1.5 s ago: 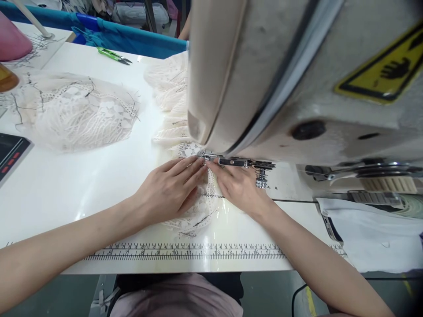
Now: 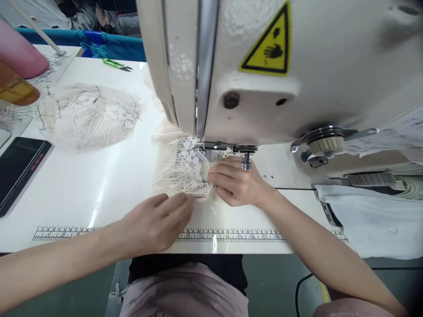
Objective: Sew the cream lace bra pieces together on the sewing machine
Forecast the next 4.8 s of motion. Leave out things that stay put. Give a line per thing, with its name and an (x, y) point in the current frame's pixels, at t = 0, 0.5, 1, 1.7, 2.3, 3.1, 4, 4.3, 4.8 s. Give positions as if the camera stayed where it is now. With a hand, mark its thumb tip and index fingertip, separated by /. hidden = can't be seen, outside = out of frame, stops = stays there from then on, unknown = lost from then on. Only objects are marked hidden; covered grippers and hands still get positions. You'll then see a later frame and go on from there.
cream lace bra cup piece: (184, 169) (185, 167) (184, 163) (184, 161) (186, 159) (178, 155) (175, 152) (178, 149) (178, 148)
left hand: (181, 215)/(189, 209) (193, 181)/(193, 185) (189, 177)/(194, 179) (194, 182)/(202, 173) (191, 180)/(202, 176) (180, 169)/(191, 168) (194, 173)/(204, 159) (195, 171)/(204, 159) (191, 169)/(198, 165)
right hand: (219, 180)/(210, 183) (210, 183)/(208, 183) (210, 180)/(204, 181) (212, 174)/(208, 177) (210, 177)/(204, 177) (205, 173)/(198, 174) (212, 164)/(205, 164) (212, 162)/(206, 161) (212, 165)/(201, 163)

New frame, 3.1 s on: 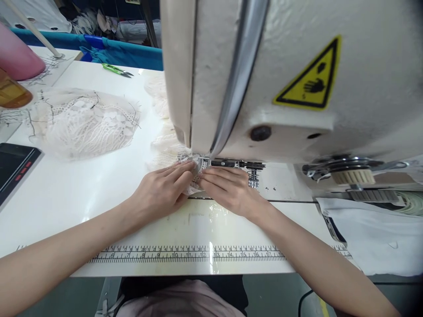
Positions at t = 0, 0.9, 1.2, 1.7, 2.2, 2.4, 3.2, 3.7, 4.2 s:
cream lace bra cup piece: (178, 166) (176, 162) (178, 159) (179, 158) (178, 157) stops
left hand: (181, 182)/(193, 180) (195, 185)/(205, 170) (197, 184)/(205, 170) (192, 182)/(199, 177) (190, 180)/(199, 172) (193, 180)/(198, 172) (187, 183)/(201, 172) (192, 184)/(202, 170) (195, 184)/(202, 169)
right hand: (207, 185)/(199, 186) (214, 176)/(206, 175) (214, 173)/(208, 172) (214, 176)/(202, 174) (210, 180)/(201, 183) (209, 180)/(201, 181) (210, 181)/(199, 185) (211, 178)/(203, 183) (213, 177)/(205, 176)

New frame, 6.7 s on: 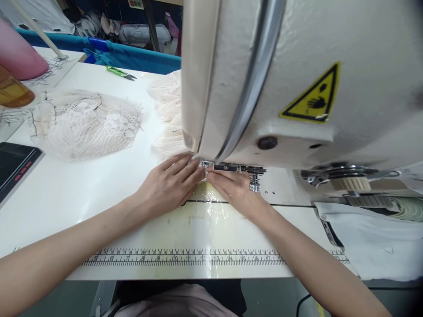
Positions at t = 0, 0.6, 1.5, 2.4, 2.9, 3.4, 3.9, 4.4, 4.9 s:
cream lace bra cup piece: (174, 150) (175, 149) (175, 150) (172, 146) (186, 137) (186, 137) hidden hidden hidden
cream lace bra cup piece: (88, 124) (88, 124) (88, 124) (88, 124) (88, 124) (153, 169) (185, 198) (185, 190) (183, 189)
left hand: (198, 182)/(204, 171) (198, 179)/(205, 169) (197, 181)/(201, 170) (199, 179)/(198, 166) (164, 125)/(170, 115) (167, 191)/(176, 189) (201, 197)/(201, 186) (202, 184)/(208, 170) (202, 185)/(207, 170)
right hand: (213, 177)/(206, 178) (212, 175)/(209, 169) (206, 189)/(202, 170) (215, 174)/(213, 171) (218, 177)/(213, 174) (216, 177)/(214, 174) (227, 181)/(208, 182) (218, 180)/(205, 180) (220, 180)/(208, 174)

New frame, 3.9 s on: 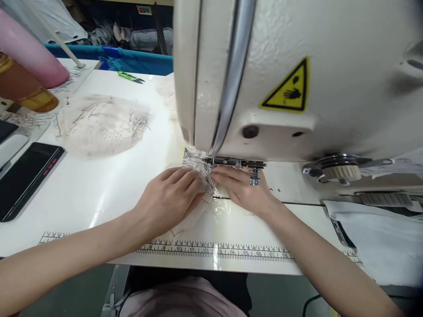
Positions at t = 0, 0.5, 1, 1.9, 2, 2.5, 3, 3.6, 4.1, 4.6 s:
cream lace bra cup piece: (188, 192) (189, 185) (187, 184) (185, 172) (186, 173) (190, 172) (190, 171) (190, 170) (191, 168) (188, 165)
left hand: (204, 191)/(204, 181) (205, 180)/(211, 167) (205, 180)/(211, 167) (174, 195)/(179, 191) (186, 189)/(186, 186) (192, 177)/(201, 177) (195, 184)/(208, 169) (200, 185)/(210, 169) (204, 183)/(212, 169) (193, 181)/(209, 175)
right hand: (230, 177)/(211, 178) (221, 176)/(208, 176) (223, 176)/(211, 170) (212, 183)/(207, 183) (211, 184)/(207, 185) (216, 180)/(207, 184) (216, 180)/(204, 184) (215, 180)/(208, 182) (220, 175)/(217, 177) (215, 179)/(206, 179)

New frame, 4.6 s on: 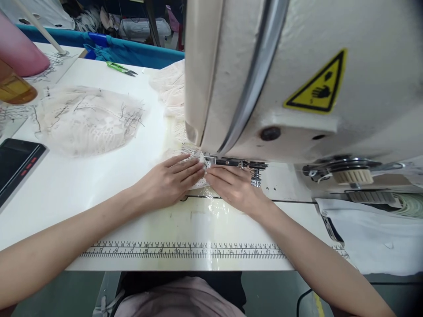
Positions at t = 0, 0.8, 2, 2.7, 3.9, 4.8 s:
cream lace bra cup piece: (186, 165) (183, 158) (183, 156) (182, 154) (185, 165) (183, 163)
left hand: (191, 182)/(207, 175) (193, 181)/(201, 168) (198, 180)/(204, 166) (192, 174)/(196, 172) (196, 191)/(187, 184) (193, 190)/(206, 171)
right hand: (213, 179)/(204, 179) (214, 178)/(205, 179) (218, 174)/(211, 170) (217, 175)/(206, 173) (209, 182)/(204, 183) (202, 192)/(197, 194)

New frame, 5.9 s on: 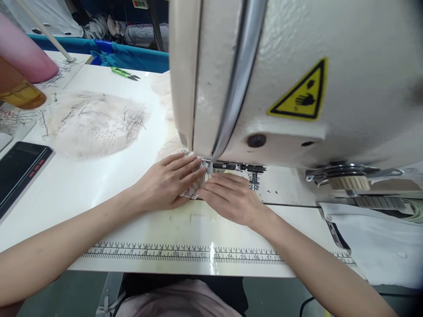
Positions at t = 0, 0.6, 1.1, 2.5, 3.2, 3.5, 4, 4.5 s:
cream lace bra cup piece: (181, 162) (183, 163) (181, 159) (178, 150) stops
left hand: (194, 190)/(205, 171) (192, 189)/(206, 171) (194, 187)/(203, 180) (193, 179)/(203, 171) (194, 176)/(204, 167) (194, 175)/(204, 168) (194, 175)/(204, 168) (194, 175)/(200, 167)
right hand: (209, 190)/(203, 194) (216, 183)/(209, 185) (216, 184)/(206, 185) (213, 179)/(208, 172) (213, 178)/(212, 166) (214, 178)/(212, 166) (214, 179)/(211, 165) (210, 183)/(209, 169)

